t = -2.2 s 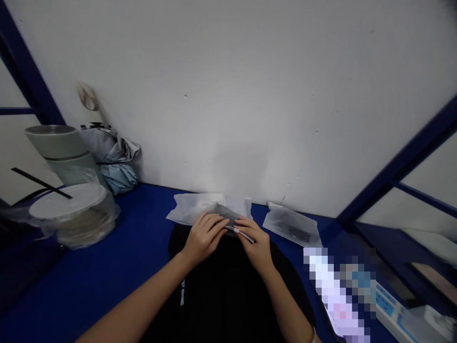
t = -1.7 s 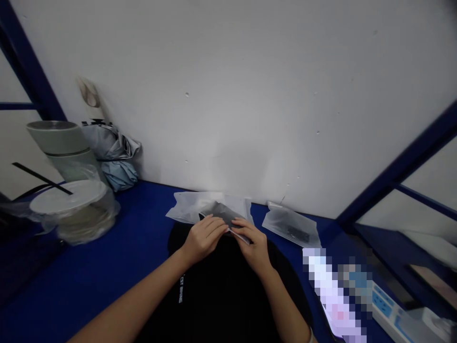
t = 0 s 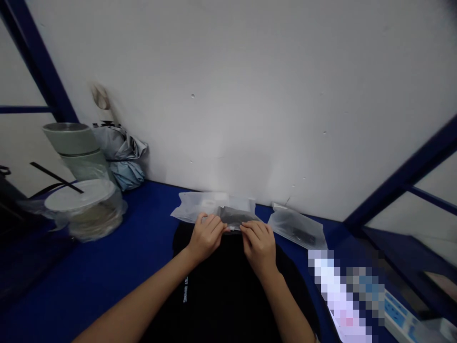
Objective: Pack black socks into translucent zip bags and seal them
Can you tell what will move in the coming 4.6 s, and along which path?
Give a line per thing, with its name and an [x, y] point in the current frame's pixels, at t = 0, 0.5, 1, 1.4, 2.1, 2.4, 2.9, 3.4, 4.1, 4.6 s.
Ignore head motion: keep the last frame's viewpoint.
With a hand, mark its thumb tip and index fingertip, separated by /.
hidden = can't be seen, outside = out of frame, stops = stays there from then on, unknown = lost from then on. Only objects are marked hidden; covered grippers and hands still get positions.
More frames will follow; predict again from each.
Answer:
left hand: [226, 225]/[224, 230] [231, 229]/[233, 225] [226, 228]/[229, 229] [227, 229]/[235, 228] [231, 230]/[235, 231] [227, 229]/[233, 232] [228, 232]/[233, 231] [231, 231]/[235, 229] [225, 224]/[227, 221] [226, 224]/[228, 215]
right hand: [246, 230]/[238, 228] [244, 230]/[237, 227] [243, 231]/[236, 229] [239, 234]/[234, 230] [242, 234]/[234, 235] [240, 232]/[236, 231] [242, 234]/[236, 233] [241, 231]/[236, 232] [252, 229]/[245, 226] [255, 227]/[248, 227]

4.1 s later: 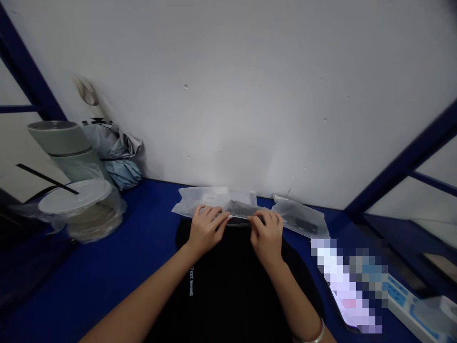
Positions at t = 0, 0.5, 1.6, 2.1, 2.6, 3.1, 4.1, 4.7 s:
translucent zip bag with black socks inside: [240, 213] [243, 212] [252, 208] [294, 198] [292, 203] stops
black sock with white lettering: [235, 276] [235, 276] [235, 276] [235, 276] [235, 276] [235, 276] [231, 270] [228, 261]
left hand: [227, 218]/[229, 215] [228, 218]/[230, 209] [218, 217]/[223, 218] [219, 216]/[215, 212] [222, 221]/[227, 215] [226, 226]/[231, 230] [219, 245]/[215, 254] [220, 240]/[230, 242]
right hand: [255, 221]/[247, 219] [257, 219]/[250, 220] [259, 223]/[249, 216] [296, 215]/[287, 205] [290, 214]/[285, 210] [282, 211]/[279, 208] [245, 276]/[240, 280] [238, 249]/[240, 252]

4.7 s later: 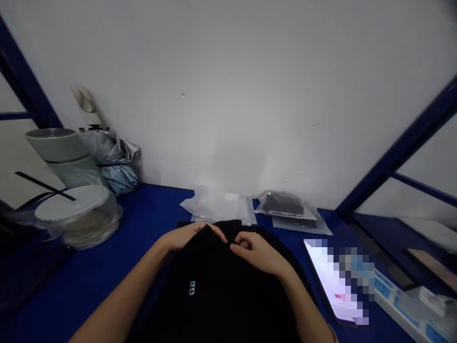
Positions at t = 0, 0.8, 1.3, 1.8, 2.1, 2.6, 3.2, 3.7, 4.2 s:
black sock with white lettering: [225, 262] [235, 258] [235, 256] [242, 255] [246, 249] [232, 251] [234, 249] [226, 242] [234, 248]
left hand: [217, 241]/[226, 243] [196, 237]/[194, 238] [202, 208]/[206, 210] [219, 244]/[212, 231] [218, 240]/[211, 234] [220, 240]/[211, 239] [219, 255]/[215, 234] [221, 223]/[219, 231] [220, 241]/[227, 228]
right hand: [234, 250]/[236, 253] [274, 254]/[275, 252] [276, 254]/[280, 246] [278, 232]/[287, 238] [286, 221]/[287, 213] [250, 230]/[243, 226] [254, 251]/[253, 222] [238, 251]/[227, 236] [260, 232]/[241, 225]

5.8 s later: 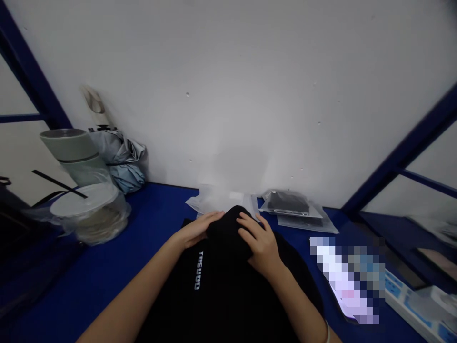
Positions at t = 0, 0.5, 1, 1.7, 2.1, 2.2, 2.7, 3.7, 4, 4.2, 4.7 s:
black sock with white lettering: [230, 234] [231, 236] [244, 222] [275, 219] [223, 241] [224, 236] [241, 230] [251, 220] [249, 218] [247, 218] [238, 218]
translucent zip bag: [217, 199] [217, 199] [216, 202] [221, 201] [256, 218] [254, 214] [247, 209] [259, 221] [256, 221] [250, 218] [237, 219]
left hand: [225, 213]/[229, 219] [226, 219]/[230, 222] [205, 213]/[205, 210] [205, 206]/[212, 192] [232, 226]/[240, 211] [229, 221]/[236, 205] [225, 233]/[243, 208] [238, 238]/[249, 235] [237, 241]/[247, 247] [230, 234]/[240, 239] [215, 207]/[215, 208]
right hand: [244, 239]/[235, 234] [241, 244]/[226, 226] [253, 229]/[246, 209] [277, 225]/[290, 211] [226, 263]/[214, 270] [229, 256]/[216, 259] [247, 227]/[239, 213] [256, 227]/[253, 206] [251, 223]/[252, 205] [248, 228]/[249, 206] [243, 229]/[244, 218]

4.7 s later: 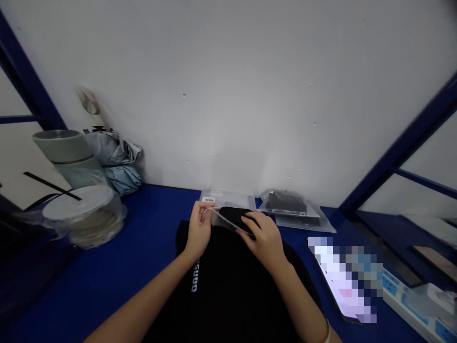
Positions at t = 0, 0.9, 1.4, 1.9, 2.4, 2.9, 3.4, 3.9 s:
left hand: [212, 208]/[212, 209] [229, 224]/[233, 225] [232, 226]/[234, 229] [233, 227]/[234, 228] [235, 225]/[235, 229] [227, 217]/[231, 222] [231, 227]/[236, 225] [231, 227]/[235, 230]
right hand: [241, 230]/[242, 219] [246, 227]/[241, 223] [242, 228]/[238, 227] [240, 228]/[235, 228] [240, 228]/[236, 230] [241, 227]/[236, 226] [239, 228]/[235, 228] [238, 228]/[233, 230]

